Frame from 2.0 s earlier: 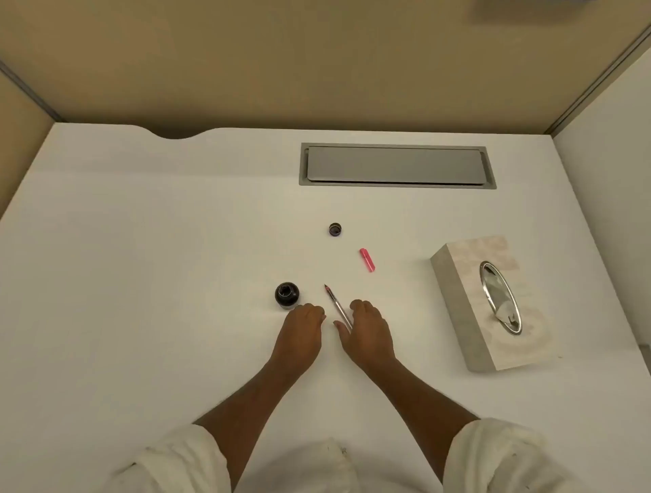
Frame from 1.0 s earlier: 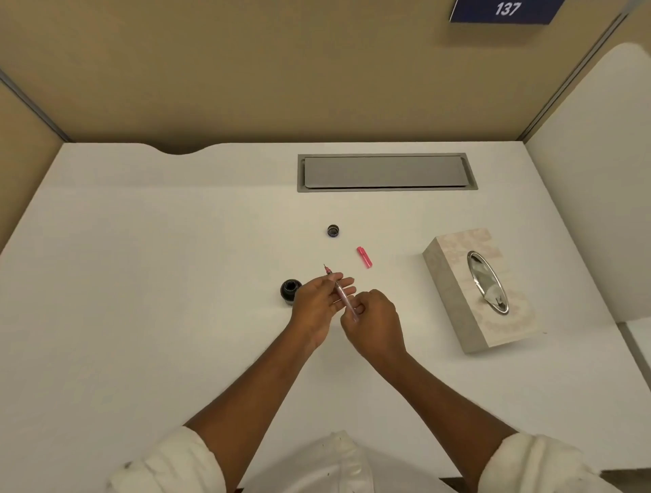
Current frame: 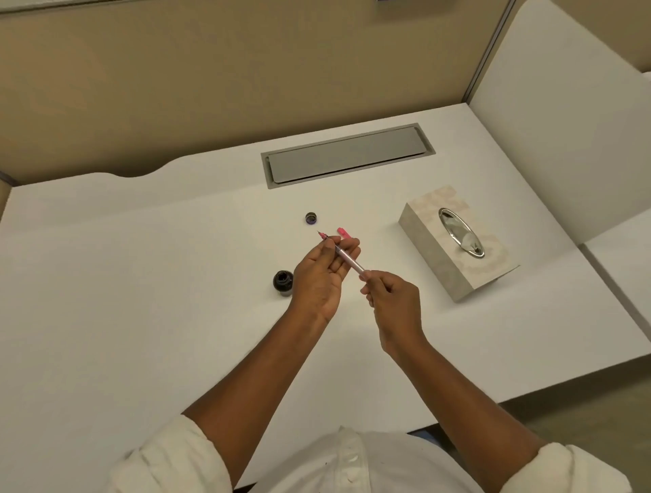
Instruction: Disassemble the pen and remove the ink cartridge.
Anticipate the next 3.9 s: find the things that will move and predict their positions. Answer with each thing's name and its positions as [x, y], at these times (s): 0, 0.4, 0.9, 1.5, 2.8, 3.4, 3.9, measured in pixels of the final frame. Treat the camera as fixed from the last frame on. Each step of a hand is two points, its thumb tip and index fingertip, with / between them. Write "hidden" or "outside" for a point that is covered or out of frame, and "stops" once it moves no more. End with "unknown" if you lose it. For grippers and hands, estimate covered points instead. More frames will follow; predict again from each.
pink-tipped pen section with ink cartridge: [334, 245] [340, 232] [342, 234] [340, 239] [340, 248] [337, 251] [337, 252]
silver pen barrel: [353, 263] [367, 252] [374, 255] [369, 257] [363, 264] [363, 266] [375, 269]
left hand: [332, 245]/[344, 243] [338, 230]/[351, 227] [340, 233]/[354, 227] [338, 238]/[350, 233] [337, 246]/[349, 244] [335, 251]/[345, 246] [326, 247]/[335, 242]
right hand: [368, 275]/[358, 276] [380, 254]/[366, 269] [375, 263]/[375, 257] [382, 258]/[377, 266] [374, 268]/[367, 275] [374, 277]/[371, 271] [380, 281]/[387, 274]

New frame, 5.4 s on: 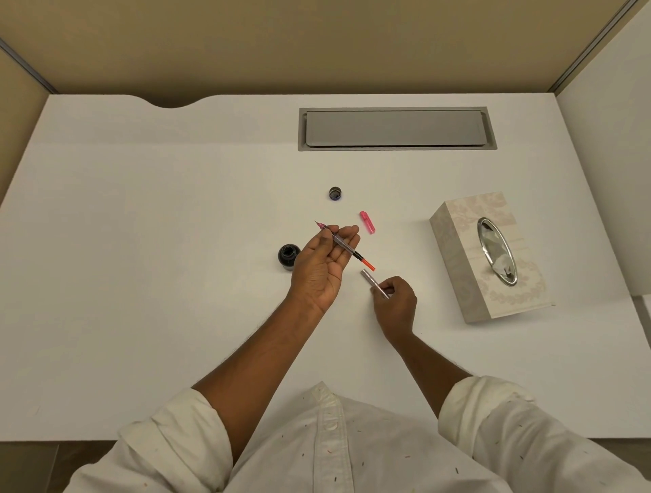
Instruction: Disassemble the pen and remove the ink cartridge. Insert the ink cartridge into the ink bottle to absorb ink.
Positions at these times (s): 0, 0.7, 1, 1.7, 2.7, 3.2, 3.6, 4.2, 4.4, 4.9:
pink-tipped pen section with ink cartridge: [345, 245] [342, 252] [334, 259] [322, 257] [300, 247] [293, 240] [291, 237] stops
silver pen barrel: [375, 284] [378, 284] [380, 289] hidden hidden [360, 287] stops
left hand: [329, 233]/[339, 231] [326, 242]/[335, 239] [318, 249]/[327, 247] [305, 248]/[315, 243] [253, 238]/[258, 231] [265, 234]/[271, 235] [278, 244]/[284, 239] [283, 246]/[288, 237] stops
right hand: [375, 290]/[379, 291] [373, 294]/[383, 286] [371, 297]/[385, 287] [332, 264]/[331, 256] [309, 246]/[307, 245] [302, 235]/[302, 238] [298, 229]/[295, 229] [297, 218]/[283, 220] [297, 221]/[285, 222] [295, 225]/[285, 227]

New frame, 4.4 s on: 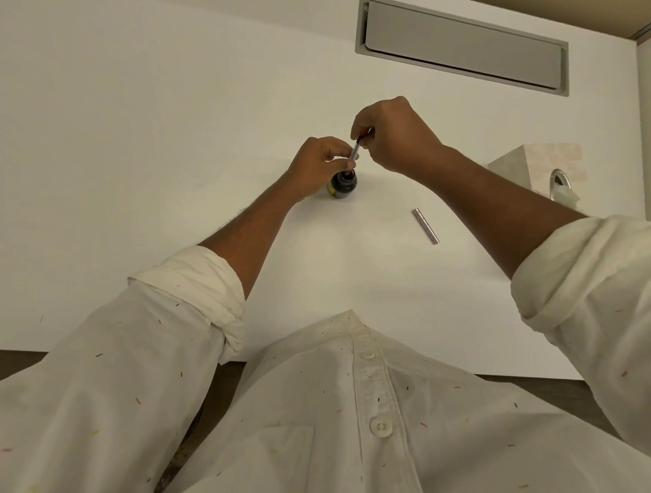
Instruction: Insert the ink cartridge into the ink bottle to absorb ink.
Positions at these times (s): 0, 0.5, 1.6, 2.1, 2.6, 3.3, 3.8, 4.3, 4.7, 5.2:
right hand: [376, 136]/[358, 136] [371, 142]/[356, 142] [376, 137]/[366, 129] [376, 131]/[365, 129] [380, 131]/[370, 138] [371, 129]/[368, 140] [369, 127]/[382, 146] [377, 131]/[371, 139] [367, 126]/[377, 144] [372, 129]/[370, 137]

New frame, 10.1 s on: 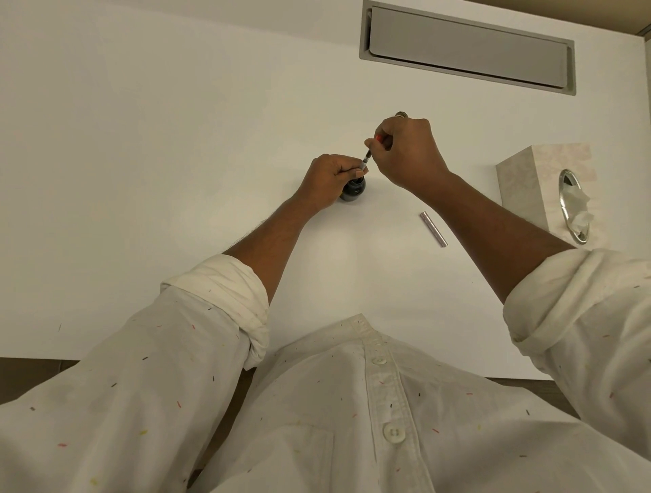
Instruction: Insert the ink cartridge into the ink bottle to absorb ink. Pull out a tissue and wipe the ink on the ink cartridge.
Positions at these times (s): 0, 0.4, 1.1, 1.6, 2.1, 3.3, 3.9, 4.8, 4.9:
pink-tipped pen section with ink cartridge: [366, 160] [366, 159] [368, 160] [377, 162] [384, 166] [397, 185] [395, 189] stops
left hand: [358, 173]/[362, 168] [358, 174]/[363, 168] [332, 152]/[338, 151] [288, 186]/[301, 190] [314, 205]/[324, 200] [380, 222]/[383, 228] [386, 199]/[382, 203] [400, 188]/[398, 189] [402, 189]/[399, 189]
right hand: [370, 139]/[379, 145] [370, 152]/[376, 140] [374, 150]/[379, 140] [386, 152]/[393, 144] [394, 159]/[402, 151] [412, 189]/[419, 191] [407, 203]/[413, 198] [406, 214]/[413, 207] [409, 214]/[415, 207]

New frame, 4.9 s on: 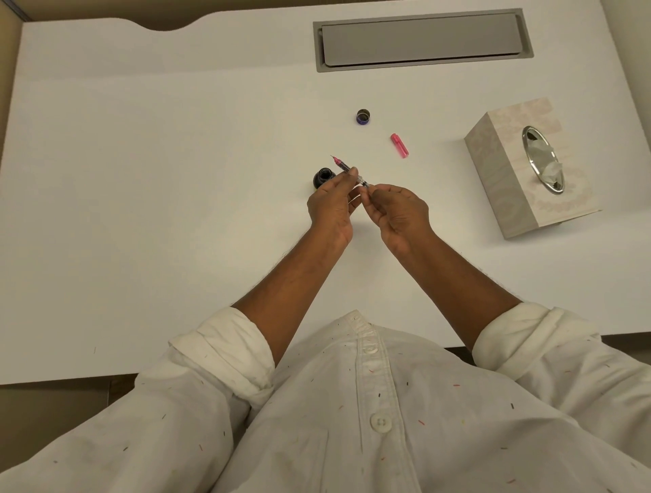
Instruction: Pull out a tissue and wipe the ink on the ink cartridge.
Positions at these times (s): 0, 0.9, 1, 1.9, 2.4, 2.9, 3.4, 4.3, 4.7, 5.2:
pink-tipped pen section with ink cartridge: [357, 177] [372, 175] [374, 176] [401, 173] [409, 180] [414, 184] [415, 182] [418, 185] stops
white tissue: [548, 168] [548, 168] [548, 168] [548, 168] [548, 168] [549, 160] [555, 159] [591, 156] [607, 151] [602, 151]
left hand: [358, 174]/[357, 174] [375, 171]/[369, 171] [376, 170]/[371, 170] [401, 165]/[400, 165] [411, 172]/[409, 172] [413, 174]/[413, 174] [413, 174]/[413, 174] [416, 176]/[416, 177] stops
right hand: [370, 195]/[374, 188] [383, 192]/[385, 189] [384, 192]/[386, 188] [549, 162]/[544, 157] [560, 176]/[547, 160] [562, 177]/[553, 160] [576, 156]/[571, 158] [620, 161]/[612, 139] [629, 156]/[639, 133] [625, 130]/[635, 124]

